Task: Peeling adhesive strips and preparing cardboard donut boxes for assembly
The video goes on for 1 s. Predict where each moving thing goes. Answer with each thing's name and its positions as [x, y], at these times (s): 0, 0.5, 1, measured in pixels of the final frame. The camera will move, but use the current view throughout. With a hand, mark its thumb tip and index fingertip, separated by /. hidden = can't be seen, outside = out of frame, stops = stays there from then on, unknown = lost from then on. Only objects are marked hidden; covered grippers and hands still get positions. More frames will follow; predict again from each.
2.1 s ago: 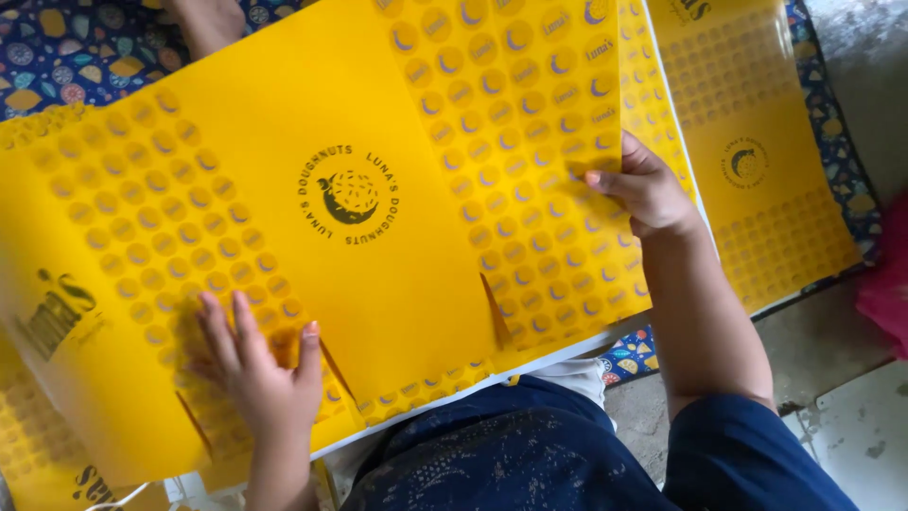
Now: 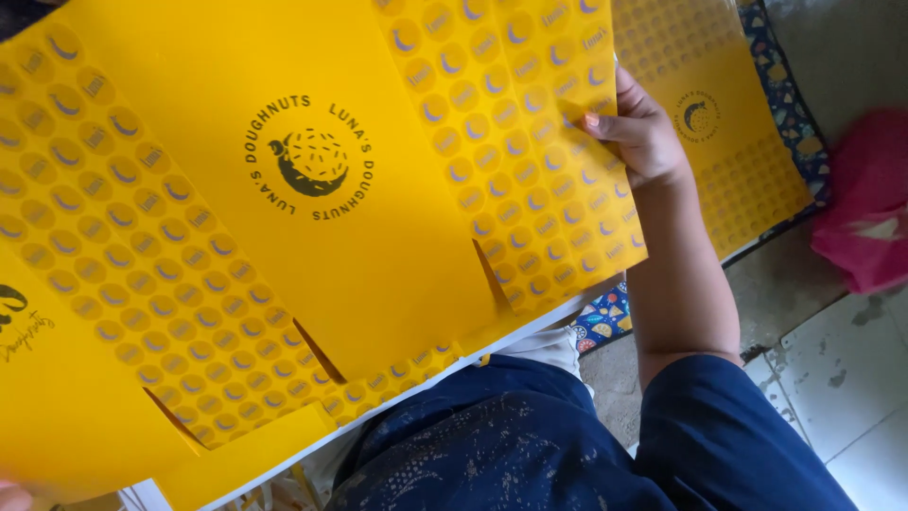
flat yellow doughnut box sheet: [263, 192] [285, 204] [288, 208]
right hand: [585, 126]/[574, 64] [602, 144]/[585, 61] [575, 128]/[564, 80]

